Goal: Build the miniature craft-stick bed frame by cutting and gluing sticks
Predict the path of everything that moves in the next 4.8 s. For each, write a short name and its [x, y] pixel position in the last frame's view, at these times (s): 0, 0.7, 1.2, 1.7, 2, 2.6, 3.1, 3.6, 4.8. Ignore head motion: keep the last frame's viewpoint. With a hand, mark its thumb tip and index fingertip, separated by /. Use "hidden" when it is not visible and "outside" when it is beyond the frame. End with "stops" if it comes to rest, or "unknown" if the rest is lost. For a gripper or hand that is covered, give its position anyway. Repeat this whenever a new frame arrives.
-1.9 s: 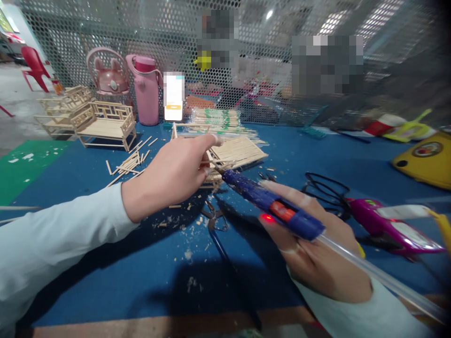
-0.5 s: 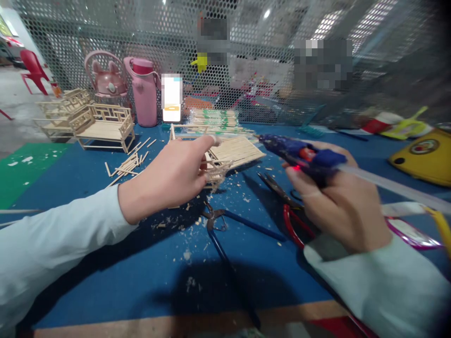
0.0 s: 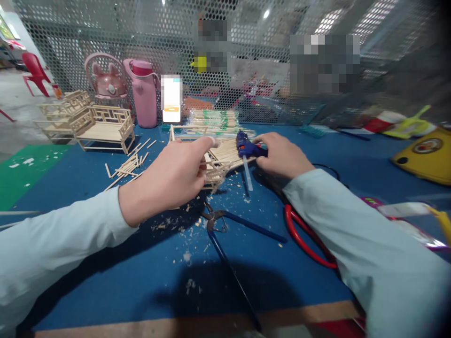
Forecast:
unfinished craft-stick bed frame: [209, 171] [209, 171] [208, 169] [192, 163] [192, 163] [192, 163] [193, 160] [188, 150] [184, 159]
left hand: [196, 171]/[214, 149] [197, 169]/[214, 152] [201, 169]/[213, 153] [178, 146]/[194, 125] [164, 180]/[169, 161] [158, 176]/[163, 167] [179, 181]/[178, 173] [169, 162]/[167, 153] [173, 183]/[172, 179]
right hand: [261, 157]/[252, 145] [218, 178]/[221, 144] [216, 180]/[217, 150] [250, 164]/[257, 130] [280, 145]/[296, 129] [220, 251]/[225, 242] [222, 241]/[225, 234] [222, 250]/[221, 243] [208, 174]/[210, 174]

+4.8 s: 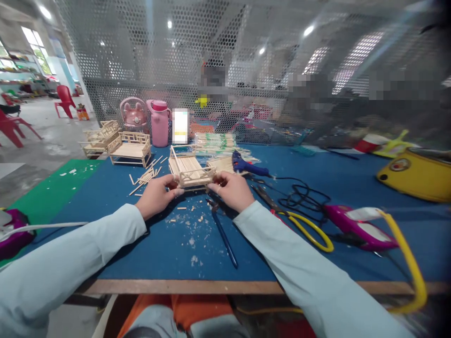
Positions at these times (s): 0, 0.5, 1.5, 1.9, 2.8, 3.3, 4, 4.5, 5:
short wooden stick: [182, 208] [182, 208] [194, 179] [188, 185] [182, 216] [183, 194] hidden hidden [191, 196]
left hand: [182, 190]/[182, 188] [164, 180]/[167, 171] [183, 187]/[175, 162] [184, 184]/[182, 187] [180, 218]/[174, 222] [181, 193]/[184, 188] [181, 193]/[175, 205] [186, 187]/[182, 201] [190, 197]/[182, 209]
right hand: [210, 185]/[212, 185] [218, 182]/[218, 176] [199, 179]/[201, 183] [195, 187]/[195, 189] [187, 213]/[184, 210] [187, 197]/[188, 199] [195, 190]/[204, 204] [201, 188]/[213, 207] [193, 197]/[193, 197]

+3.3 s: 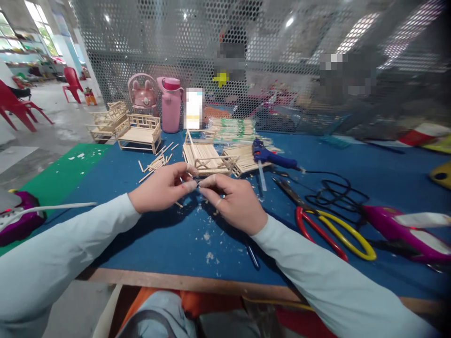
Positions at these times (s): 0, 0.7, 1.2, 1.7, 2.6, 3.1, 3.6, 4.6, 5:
short wooden stick: [198, 185] hidden hidden [208, 188] [208, 174] [199, 167] [200, 167] [208, 179] [208, 178]
left hand: [195, 183]/[198, 178] [196, 183]/[189, 196] [202, 177]/[196, 192] [207, 188]/[196, 201] [186, 167]/[180, 144] [200, 171]/[188, 138] [197, 169]/[187, 145] [205, 180]/[203, 164] [204, 183]/[205, 163]
right hand: [202, 188]/[202, 190] [212, 181]/[221, 197] [221, 179]/[233, 201] [210, 188]/[210, 188] [210, 175]/[213, 178] [205, 166]/[213, 177] [204, 167]/[210, 175] [213, 179]/[216, 158] [209, 177]/[220, 162]

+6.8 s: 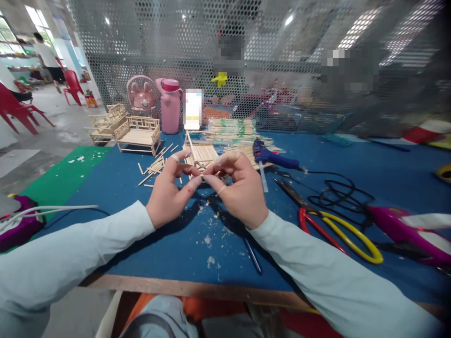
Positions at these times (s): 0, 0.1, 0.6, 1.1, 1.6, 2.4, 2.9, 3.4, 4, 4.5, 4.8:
short wooden stick: [202, 176] [202, 176] [200, 172] [201, 169] [200, 169] [197, 167] [199, 168] [199, 169] [201, 172] [210, 193] [213, 196]
left hand: [199, 179]/[191, 153] [199, 178]/[191, 155] [197, 173]/[191, 153] [194, 176]/[183, 143] [202, 173]/[189, 145] [198, 170]/[190, 153] [196, 168]/[191, 155] [196, 169]/[191, 156] [187, 170]/[188, 165] [209, 197]/[208, 205] [212, 198]/[211, 206]
right hand: [205, 174]/[216, 167] [204, 174]/[214, 169] [207, 169]/[203, 171] [209, 168]/[205, 169] [205, 170]/[200, 171] [202, 171]/[192, 167] [208, 170]/[208, 156] [203, 168]/[206, 170] [206, 173]/[206, 175] [224, 196]/[216, 189] [250, 227]/[259, 204]

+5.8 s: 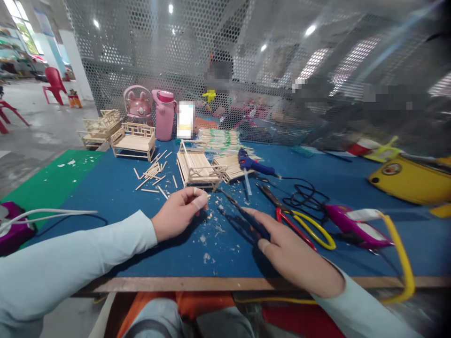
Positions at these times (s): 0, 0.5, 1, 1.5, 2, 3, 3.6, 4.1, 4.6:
blue-handled cutting pliers: [238, 207] [224, 210] [223, 212] [224, 212] [221, 215] [226, 205] stops
scissors with red and yellow handles: [280, 207] [280, 207] [280, 207] [280, 207] [280, 207] [280, 207] [294, 222] [280, 222] hidden
short wooden stick: [209, 195] [205, 192] [206, 194] [207, 195] [209, 205] [210, 202] stops
left hand: [213, 195]/[205, 205] [210, 190]/[204, 200] [211, 193]/[205, 201] [210, 194]/[206, 204] [210, 205]/[202, 217] [211, 205]/[204, 220] [214, 211]/[201, 226] [214, 209]/[202, 225] [214, 207]/[206, 223]
right hand: [260, 236]/[236, 207] [240, 237]/[219, 197] [239, 236]/[219, 196] [240, 237]/[219, 198] [224, 223]/[216, 207] [260, 211]/[257, 201] [306, 238]/[293, 223] [286, 238]/[283, 222] unknown

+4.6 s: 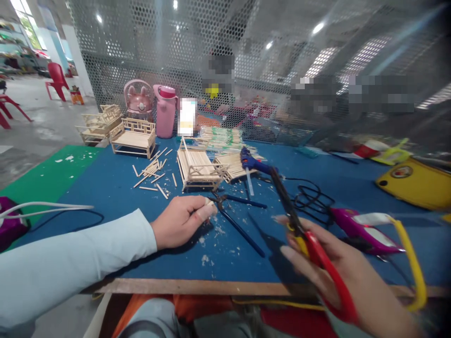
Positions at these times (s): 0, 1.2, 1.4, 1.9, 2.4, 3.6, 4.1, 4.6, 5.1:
scissors with red and yellow handles: hidden [228, 226] [228, 225] [242, 220] [232, 225] [234, 223] [233, 223] [231, 223] [248, 223]
left hand: [214, 207]/[205, 224] [205, 212]/[214, 220] [206, 213]/[215, 224] [211, 208]/[202, 226] [205, 212]/[207, 229] [205, 209]/[207, 225] [204, 210]/[209, 225] [204, 210]/[212, 223] [211, 210]/[203, 227]

